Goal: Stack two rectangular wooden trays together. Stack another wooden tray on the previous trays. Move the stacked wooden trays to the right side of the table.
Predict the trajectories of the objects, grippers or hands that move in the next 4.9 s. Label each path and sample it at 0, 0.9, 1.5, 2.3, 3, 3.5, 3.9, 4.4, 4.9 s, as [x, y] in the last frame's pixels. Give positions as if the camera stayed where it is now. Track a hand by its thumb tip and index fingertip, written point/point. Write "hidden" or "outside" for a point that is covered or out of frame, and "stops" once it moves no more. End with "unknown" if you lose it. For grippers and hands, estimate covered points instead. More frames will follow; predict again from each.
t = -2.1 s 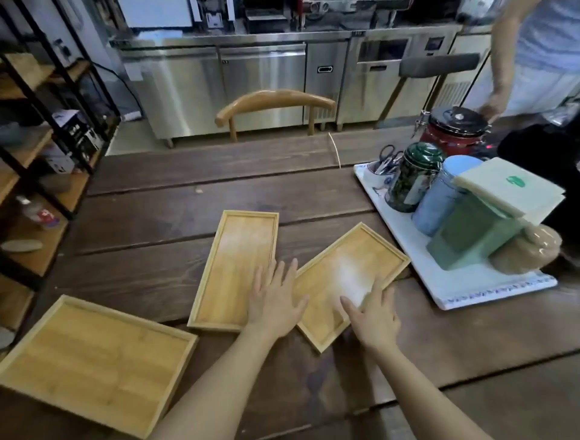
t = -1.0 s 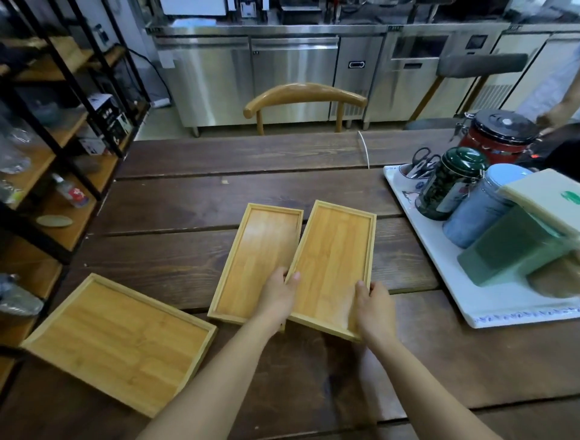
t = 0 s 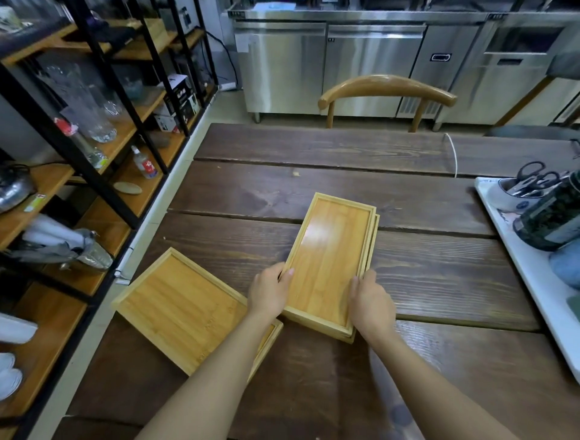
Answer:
rectangular bamboo tray: [319, 330] [319, 330] [319, 330] [319, 330] [319, 330] [317, 329] [349, 347] stops
rectangular bamboo tray: [192, 313] [192, 313] [196, 326] [280, 245] [334, 257] [333, 257] [341, 269] stops
left hand: [290, 267]/[288, 282] [185, 294]/[126, 302] [174, 319]/[167, 321] [244, 245]/[246, 233] [299, 267]/[300, 240] [304, 271]/[300, 246] [320, 287]/[307, 261] [317, 240]/[300, 225] [313, 241]/[297, 223]
right hand: [358, 274]/[361, 282] [239, 302]/[247, 275] [215, 311]/[237, 297] [320, 222]/[314, 224] [369, 248]/[362, 253] [358, 262]/[365, 246] [363, 269]/[364, 251] [356, 237]/[353, 230] [363, 234]/[358, 227]

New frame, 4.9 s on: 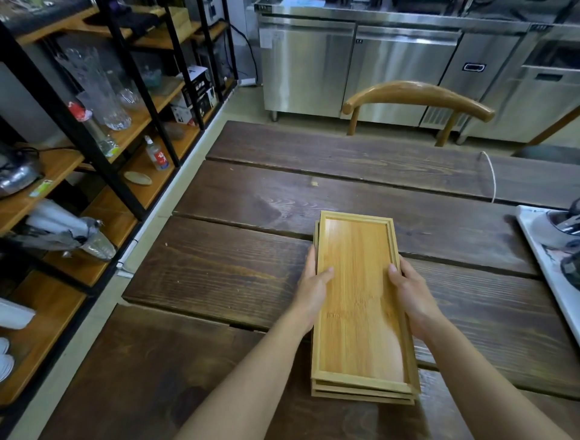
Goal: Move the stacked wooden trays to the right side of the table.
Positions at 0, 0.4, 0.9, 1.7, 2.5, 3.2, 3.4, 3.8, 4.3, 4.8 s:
rectangular bamboo tray: [361, 299] [362, 301] [362, 303] [360, 304] [396, 309] [548, 338] [553, 340] [554, 340] [555, 341] [559, 348]
left hand: [330, 265]/[313, 241] [329, 273]/[315, 244] [331, 280]/[313, 253] [327, 273]/[312, 251] [358, 290]/[349, 268] [501, 314]/[476, 287] [504, 315]/[479, 287] [503, 314]/[475, 286] [505, 317]/[477, 288] [505, 322]/[479, 292]
right hand: [389, 263]/[382, 252] [384, 270]/[378, 252] [384, 272]/[381, 253] [385, 266]/[384, 251] [431, 301]/[425, 282] outside/[567, 317] outside/[576, 311] outside outside outside

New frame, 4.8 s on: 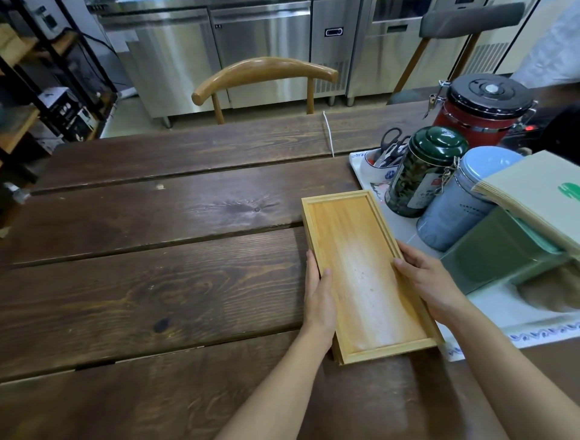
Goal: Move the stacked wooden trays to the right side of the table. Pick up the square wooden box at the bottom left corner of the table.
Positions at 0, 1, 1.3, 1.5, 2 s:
left hand: [327, 266]/[311, 246] [306, 262]/[290, 243] [187, 300]/[172, 275] [23, 385]/[3, 350] outside
right hand: [394, 258]/[388, 236] [389, 251]/[400, 235] [305, 267]/[321, 242] [185, 312]/[206, 279] outside

